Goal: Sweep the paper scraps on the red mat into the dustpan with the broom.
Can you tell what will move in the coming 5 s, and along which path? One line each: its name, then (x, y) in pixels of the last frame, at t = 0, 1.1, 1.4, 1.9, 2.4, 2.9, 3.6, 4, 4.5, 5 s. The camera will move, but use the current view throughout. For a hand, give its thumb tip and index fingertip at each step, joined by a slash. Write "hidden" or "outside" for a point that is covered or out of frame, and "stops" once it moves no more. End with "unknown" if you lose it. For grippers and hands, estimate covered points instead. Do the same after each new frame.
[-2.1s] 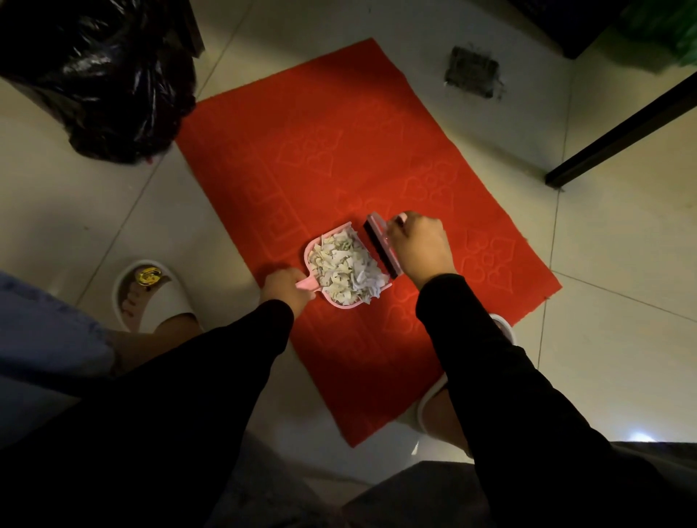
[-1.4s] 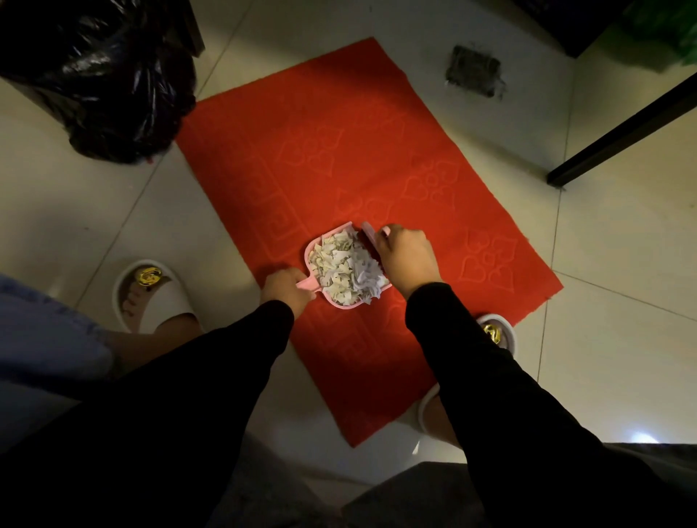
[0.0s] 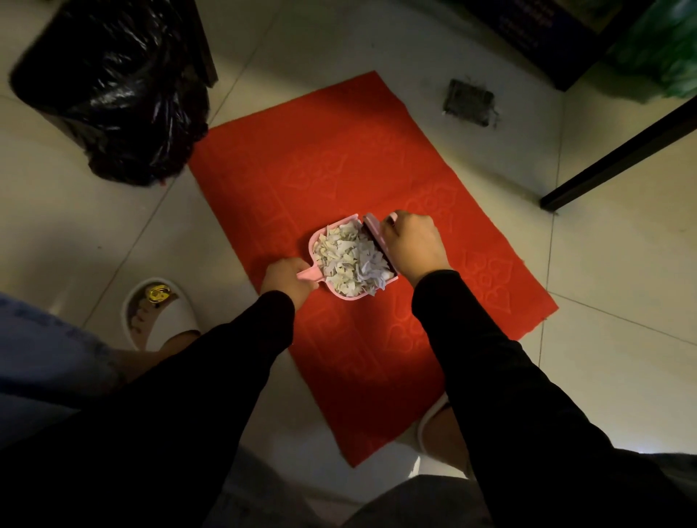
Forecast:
small pink dustpan: (348, 258) (327, 203) (328, 226) (340, 253) (342, 265) (342, 265) (342, 267) (341, 261) (340, 231) (329, 211)
small pink hand broom: (380, 243) (362, 180) (370, 199) (390, 226) (383, 243) (387, 240) (367, 247) (368, 241) (370, 209) (361, 182)
pile of white paper scraps: (352, 259) (331, 203) (332, 227) (343, 254) (345, 265) (345, 266) (344, 268) (343, 262) (342, 232) (332, 212)
left hand: (316, 284)/(312, 271) (289, 231)/(286, 218) (292, 253)/(290, 239) (305, 276)/(303, 263) (311, 286)/(310, 274) (310, 288)/(309, 276) (311, 289)/(309, 277) (309, 286)/(307, 273) (304, 256)/(302, 243) (290, 237)/(290, 224)
right hand: (383, 214)/(393, 234) (362, 140)/(378, 169) (381, 163)/(386, 186) (403, 197)/(406, 217) (392, 226)/(394, 241) (399, 219)/(399, 236) (370, 224)/(382, 245) (372, 214)/(379, 235) (373, 176)/(381, 196) (370, 145)/(374, 167)

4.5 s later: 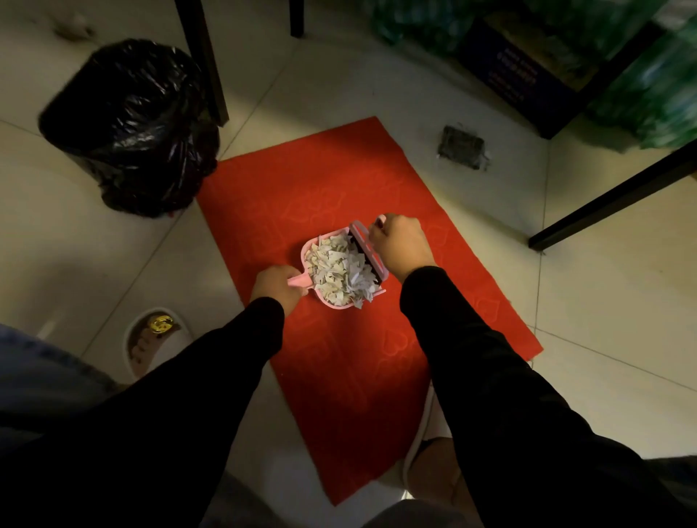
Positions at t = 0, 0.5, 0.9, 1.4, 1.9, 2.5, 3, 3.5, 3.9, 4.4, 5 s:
small pink dustpan: (340, 269) (331, 250) (333, 280) (329, 295) (320, 300) (327, 299) (331, 299) (332, 299) (334, 296) (332, 278) (320, 256)
small pink hand broom: (369, 251) (362, 228) (370, 247) (377, 261) (360, 264) (373, 262) (352, 271) (352, 275) (357, 277) (361, 258) (346, 235)
pile of white paper scraps: (342, 270) (333, 251) (337, 281) (332, 295) (322, 301) (330, 300) (333, 300) (334, 300) (337, 297) (336, 278) (323, 257)
left hand: (305, 292)/(303, 279) (293, 274)/(293, 262) (299, 302)/(298, 290) (297, 314)/(294, 303) (288, 321)/(285, 310) (296, 320)/(295, 311) (301, 321)/(298, 310) (303, 322)/(300, 313) (304, 322)/(302, 313) (301, 302)/(299, 293) (286, 281)/(284, 271)
right hand: (373, 222)/(379, 240) (371, 196)/(374, 214) (382, 217)/(384, 236) (390, 244)/(392, 260) (372, 267)/(367, 263) (387, 263)/(382, 265) (363, 267)/(364, 280) (363, 265)/(363, 276) (371, 259)/(370, 276) (373, 237)/(372, 254) (358, 209)/(357, 226)

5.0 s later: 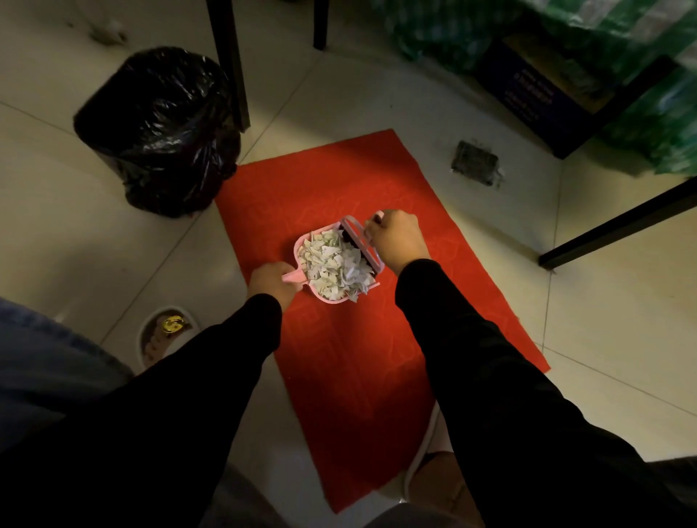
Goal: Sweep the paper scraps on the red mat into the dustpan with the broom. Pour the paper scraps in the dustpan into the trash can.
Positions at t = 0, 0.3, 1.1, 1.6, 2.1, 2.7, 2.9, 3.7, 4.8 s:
small pink dustpan: (333, 263) (321, 253) (269, 215) (233, 178) (188, 145) (136, 110) (123, 104) (85, 77) (84, 77)
small pink hand broom: (362, 245) (349, 233) (291, 184) (249, 139) (195, 96) (139, 51) (134, 45) (124, 29) (157, 48)
pile of white paper scraps: (337, 265) (326, 255) (278, 219) (247, 184) (206, 154) (161, 121) (149, 115) (113, 90) (118, 95)
left hand: (299, 287)/(298, 276) (287, 277)/(286, 268) (235, 243)/(232, 242) (193, 204)/(186, 195) (145, 175)/(141, 169) (101, 139)/(93, 138) (88, 131)/(82, 132) (54, 99)/(64, 114) (54, 87)/(51, 94)
right hand: (374, 220)/(372, 237) (360, 206)/(359, 222) (294, 146)/(303, 167) (249, 95)/(259, 122) (190, 47)/(202, 70) outside/(139, 25) outside/(147, 28) (141, 18)/(130, 21) (178, 42)/(175, 42)

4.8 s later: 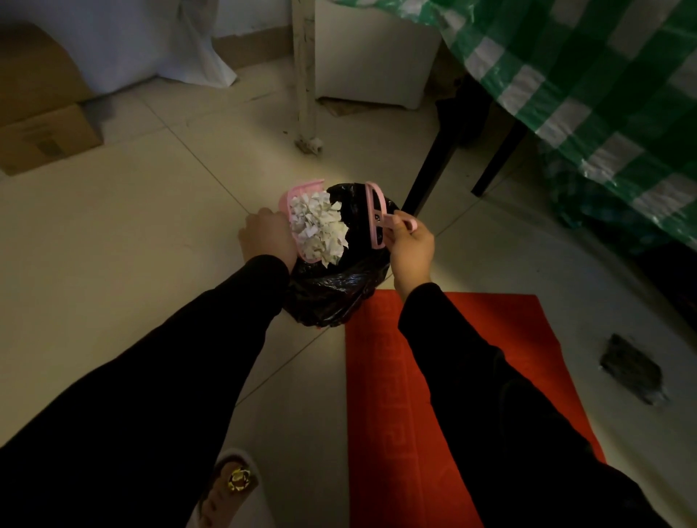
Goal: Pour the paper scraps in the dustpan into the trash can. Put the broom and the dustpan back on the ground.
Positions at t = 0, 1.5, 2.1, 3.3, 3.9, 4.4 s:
small pink dustpan: (308, 221) (336, 207) (326, 211) (331, 279) (253, 335) (281, 359)
small pink hand broom: (376, 216) (385, 214) (371, 214) (333, 278) (249, 330) (277, 356)
pile of white paper scraps: (318, 228) (338, 258) stops
left hand: (285, 227)/(277, 226) (310, 231)/(313, 218) (295, 238)/(299, 222) (343, 321)/(365, 317) (287, 369)/(286, 357) (305, 380)/(305, 388)
right hand: (398, 218)/(391, 213) (403, 220)/(400, 215) (385, 228)/(389, 215) (345, 348)/(333, 316) (356, 362)/(345, 331) (346, 380)/(334, 355)

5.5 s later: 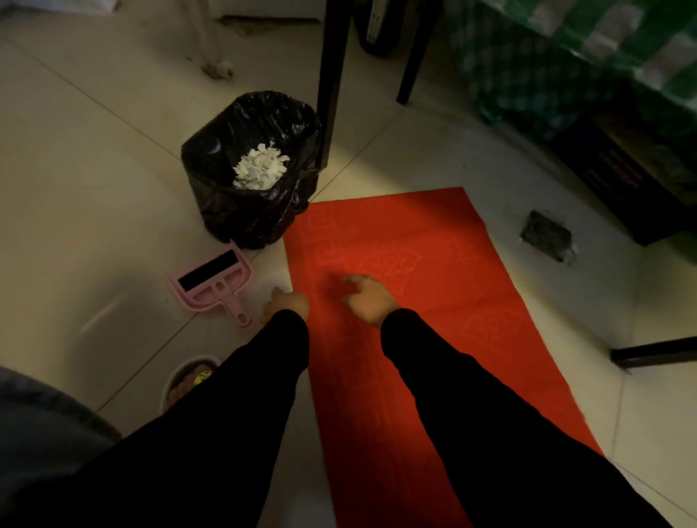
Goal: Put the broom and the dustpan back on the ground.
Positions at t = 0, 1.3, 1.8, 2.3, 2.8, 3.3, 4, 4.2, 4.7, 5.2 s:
red mat: (412, 344) (412, 344) (412, 344) (440, 354) (433, 349) (429, 348) (424, 346) (418, 344) (428, 339) (430, 342)
left hand: (292, 297)/(273, 292) (348, 353)/(339, 347) (361, 368)/(353, 349) (379, 384)/(369, 381) (364, 384)/(344, 355) (371, 362)/(361, 336) (364, 371)/(353, 356) (367, 375)/(351, 361) (375, 381)/(366, 354) (373, 384)/(355, 354)
right hand: (344, 301)/(342, 281) (410, 374)/(404, 360) (400, 391)/(429, 365) (427, 392)/(451, 370) (424, 402)/(451, 379) (425, 398)/(454, 377) (424, 398)/(450, 375) (408, 391)/(442, 378) (433, 385)/(466, 370) (422, 392)/(439, 365)

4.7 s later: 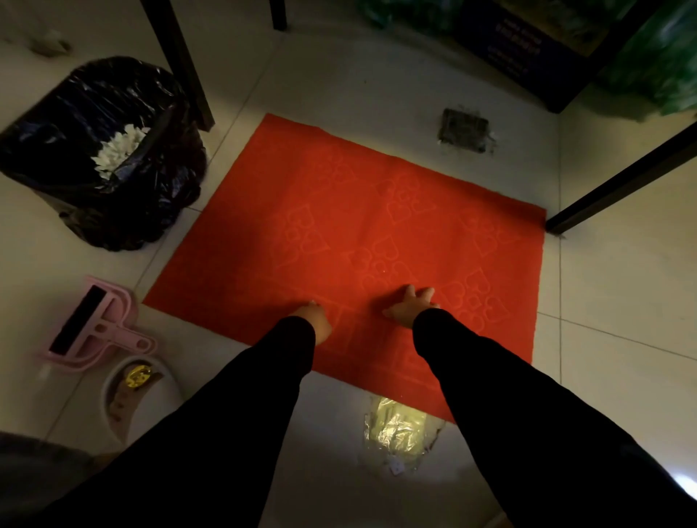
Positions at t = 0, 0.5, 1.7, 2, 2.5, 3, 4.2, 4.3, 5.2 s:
trash can with black bag: (110, 152) (110, 152) (110, 152) (110, 152) (110, 152) (110, 152) (116, 156) (128, 157) (147, 156)
left hand: (322, 325)/(309, 303) (322, 328)/(298, 306) (283, 321)/(254, 300) (282, 329)/(259, 302) (241, 323)/(191, 318) (225, 307)/(194, 292) (139, 185)/(146, 180) (147, 185)/(157, 182) (170, 319)/(121, 321)
right hand: (382, 309)/(412, 286) (372, 319)/(385, 290) (375, 335)/(398, 307) (354, 328)/(373, 302) (332, 314)/(359, 284) (300, 294)/(299, 260) (243, 274)/(243, 240) (244, 276)/(244, 242) (235, 298)/(241, 266)

